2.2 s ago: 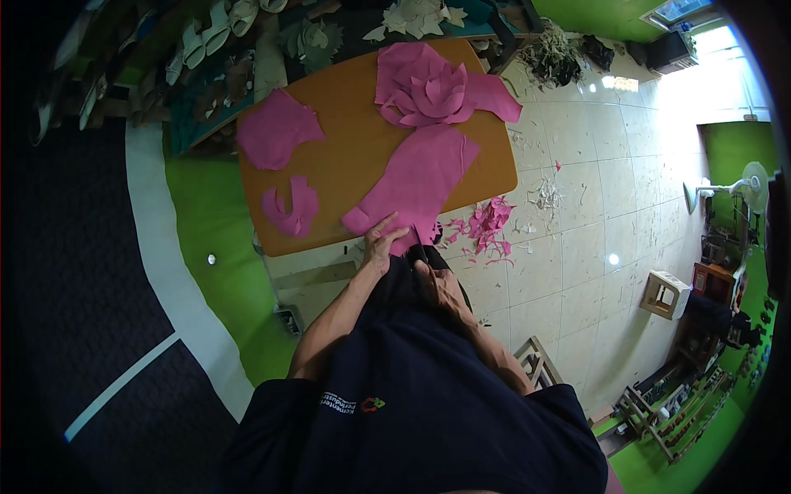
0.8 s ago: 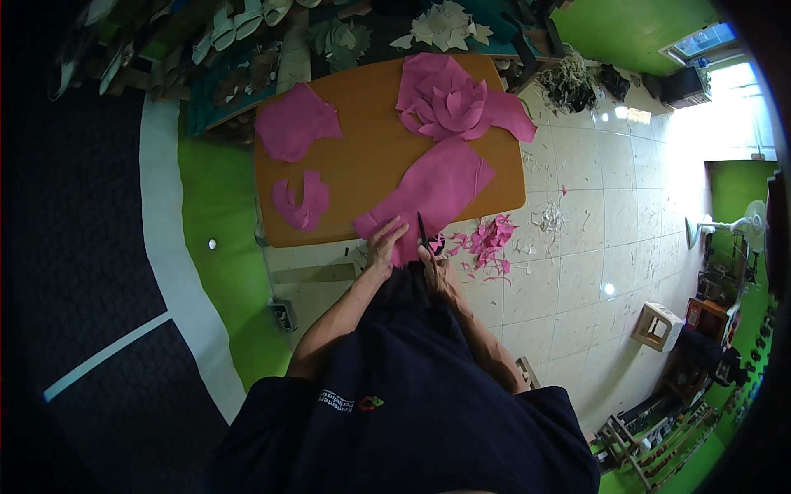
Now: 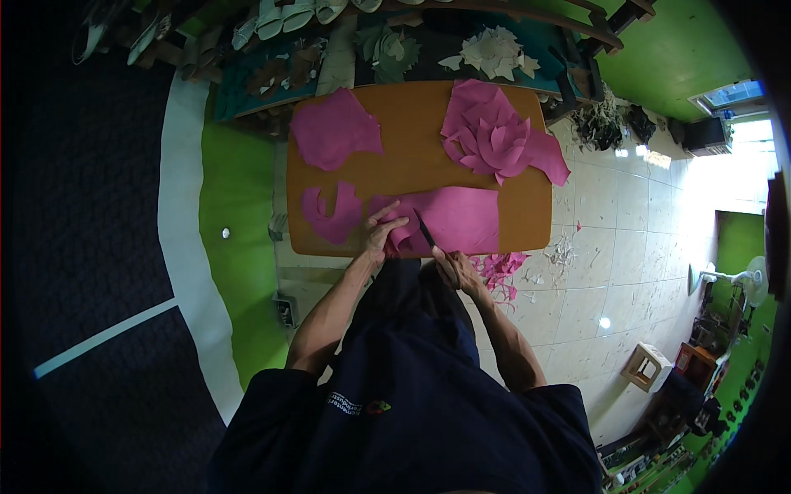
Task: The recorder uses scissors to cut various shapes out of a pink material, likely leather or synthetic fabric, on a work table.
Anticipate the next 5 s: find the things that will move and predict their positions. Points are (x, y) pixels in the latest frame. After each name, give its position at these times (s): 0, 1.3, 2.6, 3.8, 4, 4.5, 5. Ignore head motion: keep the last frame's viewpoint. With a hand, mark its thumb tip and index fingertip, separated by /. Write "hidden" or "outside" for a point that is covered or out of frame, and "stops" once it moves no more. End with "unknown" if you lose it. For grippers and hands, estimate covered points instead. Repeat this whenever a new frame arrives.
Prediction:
large black scissors: (433, 243) (429, 221) (470, 244) (463, 268) (461, 267) (464, 263) (465, 262)
large pink leather sheet: (442, 220) (450, 211) (451, 208) (464, 230) (461, 230) (462, 235) (450, 236)
small angular pink leather offcut: hidden (395, 202) (371, 178) stops
left hand: (406, 223)/(401, 203) (415, 209)/(410, 182) (416, 221)/(419, 215) (446, 260)/(444, 239) (445, 263)/(442, 243) (453, 270)/(447, 250) (439, 249)/(446, 225)
right hand: (434, 257)/(435, 266) (423, 218)/(432, 247) (464, 258)/(475, 266) (456, 291)/(462, 276) (456, 294)/(457, 273) (461, 273)/(454, 287) (469, 276)/(461, 285)

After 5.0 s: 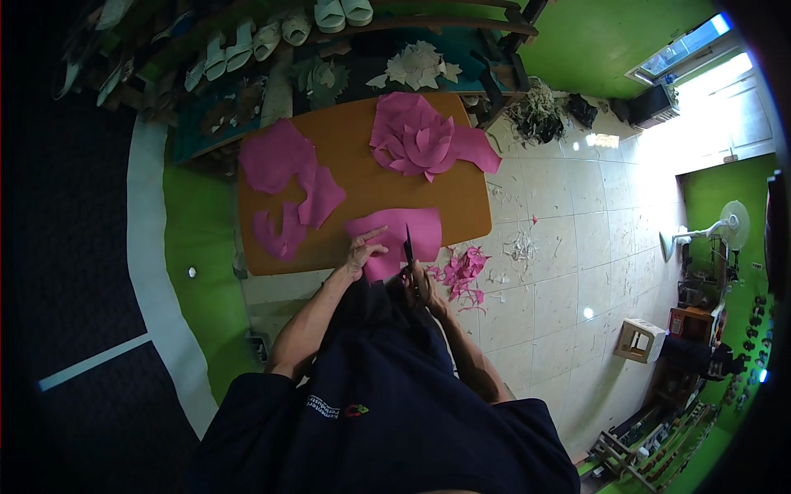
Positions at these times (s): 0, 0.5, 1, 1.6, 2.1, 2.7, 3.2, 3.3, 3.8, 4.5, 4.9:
large black scissors: (412, 258) (419, 247) (423, 243) (405, 203) (401, 194) (385, 200) (400, 201) (397, 205) (407, 214) (427, 217) (422, 241)
large pink leather sheet: (395, 238) (399, 219) (394, 210) (379, 198) (348, 162) (342, 142) (350, 163) (347, 167) (357, 180) (382, 190) (355, 180)
left hand: (386, 252)/(391, 228) (376, 234)/(388, 208) (372, 225)/(389, 202) (369, 215)/(383, 189) (337, 158)/(335, 140) (354, 152)/(355, 123) (373, 195)/(377, 147) (374, 201)/(375, 151) (383, 213)/(383, 164) (411, 229)/(404, 180) (387, 196)/(386, 178)
right hand: (417, 270)/(412, 282) (423, 251)/(429, 276) (420, 247)/(431, 266) (397, 206)/(409, 235) (393, 197)/(401, 219) (380, 210)/(382, 227) (393, 209)/(394, 231) (392, 213)/(394, 233) (395, 228)/(403, 241) (418, 223)/(419, 247) (415, 253)/(422, 273)

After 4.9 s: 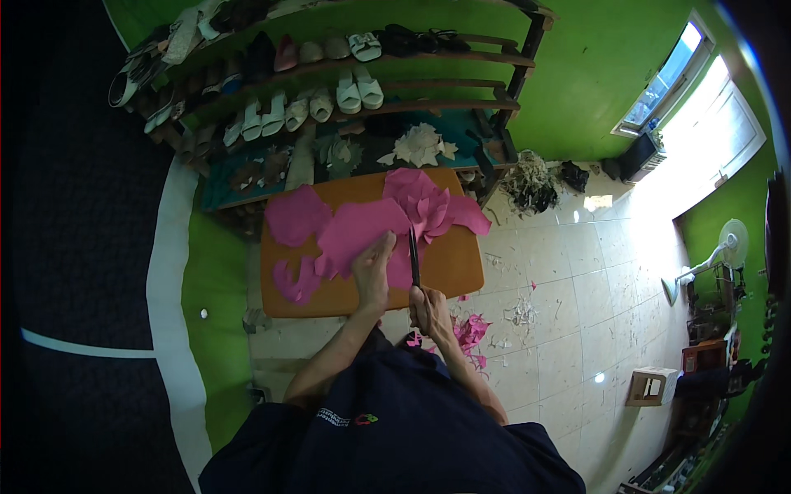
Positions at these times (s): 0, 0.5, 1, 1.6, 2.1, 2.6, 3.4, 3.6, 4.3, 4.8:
large pink leather sheet: (362, 230) (368, 242) (372, 245) (372, 244) (379, 245) (358, 241) (371, 237) stops
left hand: (387, 242)/(386, 231) (393, 252)/(384, 233) (397, 256)/(389, 234) (399, 254)/(390, 233) (404, 259)/(395, 238) (390, 252)/(379, 231) (393, 266)/(392, 239) (393, 264)/(394, 238) stops
right hand: (409, 286)/(416, 308) (398, 299)/(406, 310) (401, 298)/(413, 310) (405, 297)/(418, 313) (404, 292)/(416, 308) (406, 298)/(415, 316) (407, 300)/(414, 313) (409, 297)/(417, 313) (412, 292)/(419, 312) (414, 288)/(419, 308)

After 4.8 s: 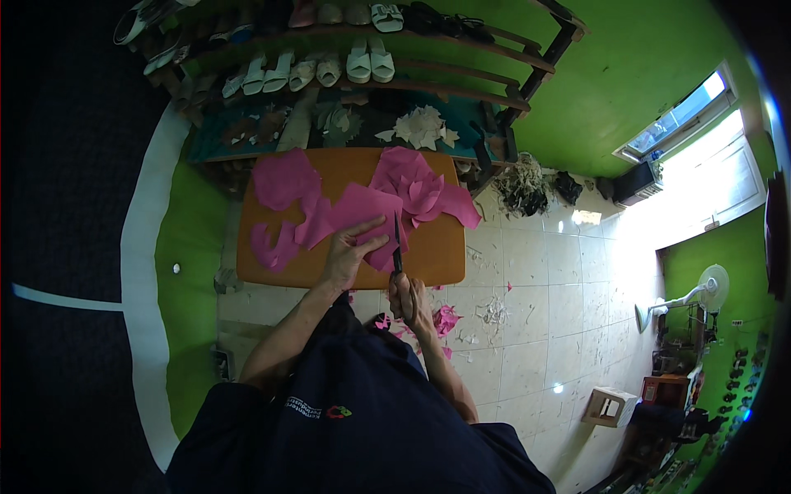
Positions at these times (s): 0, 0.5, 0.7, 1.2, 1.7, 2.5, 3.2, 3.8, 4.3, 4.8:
large black scissors: (398, 267) (401, 261) (400, 260) (405, 253) stops
left hand: (385, 242)/(385, 219) (390, 245)/(387, 221) (390, 243)/(385, 219) (395, 246)/(389, 223) (393, 243)/(386, 220) (386, 246)/(383, 216) (375, 236)/(378, 204) (379, 220)/(374, 201) (385, 228)/(380, 204) (383, 226)/(378, 201)
right hand: (397, 273)/(399, 294) (398, 266)/(394, 287) (399, 262)/(393, 287) (397, 256)/(395, 281) (402, 253)/(394, 278) (405, 248)/(402, 275) (402, 250)/(409, 279) (399, 256)/(397, 283) (400, 249)/(399, 277) (399, 250)/(404, 281)

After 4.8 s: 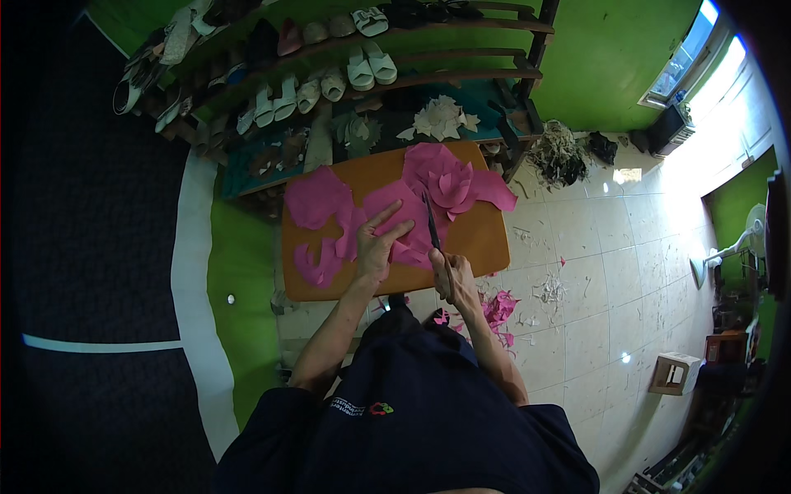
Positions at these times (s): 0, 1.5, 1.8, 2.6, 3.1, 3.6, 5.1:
large black scissors: (436, 245) (441, 256) (442, 258) (437, 255) (434, 250) (438, 244) (432, 262)
large pink leather sheet: (397, 217) (393, 207) (393, 207) (399, 210) (401, 212) (406, 218) (398, 234)
right hand: (431, 249)/(442, 278) (434, 266)/(457, 286) (437, 270)/(460, 289) (431, 264)/(447, 284) (435, 258)/(438, 284) (437, 253)/(438, 279) (425, 274)/(441, 291)

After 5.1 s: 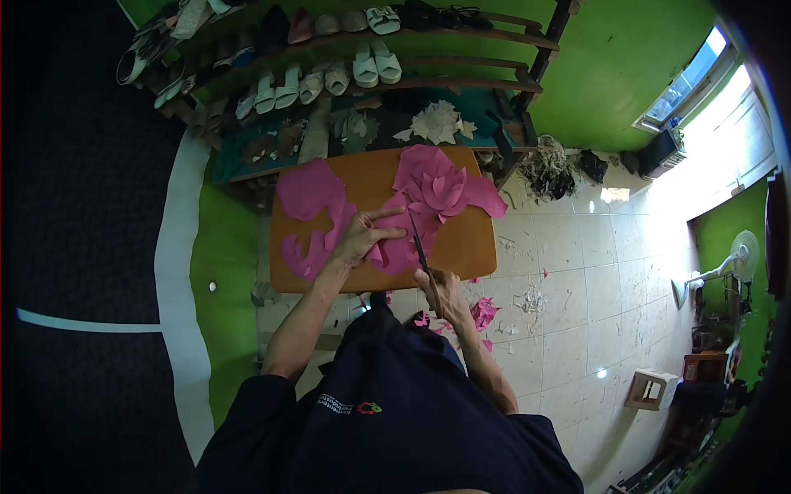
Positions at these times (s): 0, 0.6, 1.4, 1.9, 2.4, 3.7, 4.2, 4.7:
large black scissors: (423, 261) (422, 263) (472, 239) (466, 222) (423, 249) (428, 250) (420, 269) (419, 267)
large pink leather sheet: (392, 231) (392, 229) (418, 229) (405, 228) (394, 204) (393, 206) (411, 201) (412, 203)
left hand: (401, 236)/(405, 211) (398, 237)/(401, 209) (396, 240)/(384, 208) (406, 234)/(403, 213) (411, 209)/(398, 187) (403, 212)/(398, 194) (396, 231)/(410, 200) (397, 233)/(411, 203)
right hand: (415, 272)/(430, 291) (413, 273)/(432, 296) (435, 244)/(447, 246) (431, 232)/(439, 240) (412, 259)/(421, 275) (418, 258)/(429, 283) (411, 282)/(420, 293) (408, 280)/(424, 290)

